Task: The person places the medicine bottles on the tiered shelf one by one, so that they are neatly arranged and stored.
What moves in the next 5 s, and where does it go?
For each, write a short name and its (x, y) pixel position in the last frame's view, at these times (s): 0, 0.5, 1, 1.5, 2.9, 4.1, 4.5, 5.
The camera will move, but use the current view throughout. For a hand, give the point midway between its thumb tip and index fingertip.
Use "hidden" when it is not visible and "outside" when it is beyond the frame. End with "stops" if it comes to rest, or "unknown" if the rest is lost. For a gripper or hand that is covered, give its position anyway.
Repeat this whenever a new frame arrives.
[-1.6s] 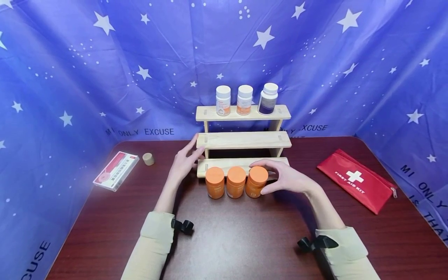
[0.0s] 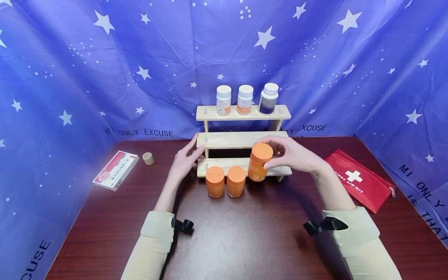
orange medicine bottle: (260, 162) (245, 136) (231, 124) (229, 125) (225, 128) stops
right hand: (262, 157) (247, 128) (232, 115) (228, 115) (230, 119) (245, 163) (238, 177) (238, 179)

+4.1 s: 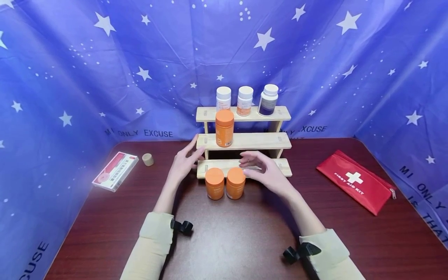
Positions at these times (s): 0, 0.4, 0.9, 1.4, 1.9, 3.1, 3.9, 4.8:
orange medicine bottle: (235, 184) (235, 184) (236, 184) (243, 168) (252, 141) (247, 127) stops
orange medicine bottle: (215, 184) (215, 184) (215, 184) (215, 184) (215, 184) (215, 184) (215, 184) (239, 170)
right hand: (245, 163) (238, 178) (237, 180) (247, 161) (255, 131) (252, 117) (233, 159) (239, 161)

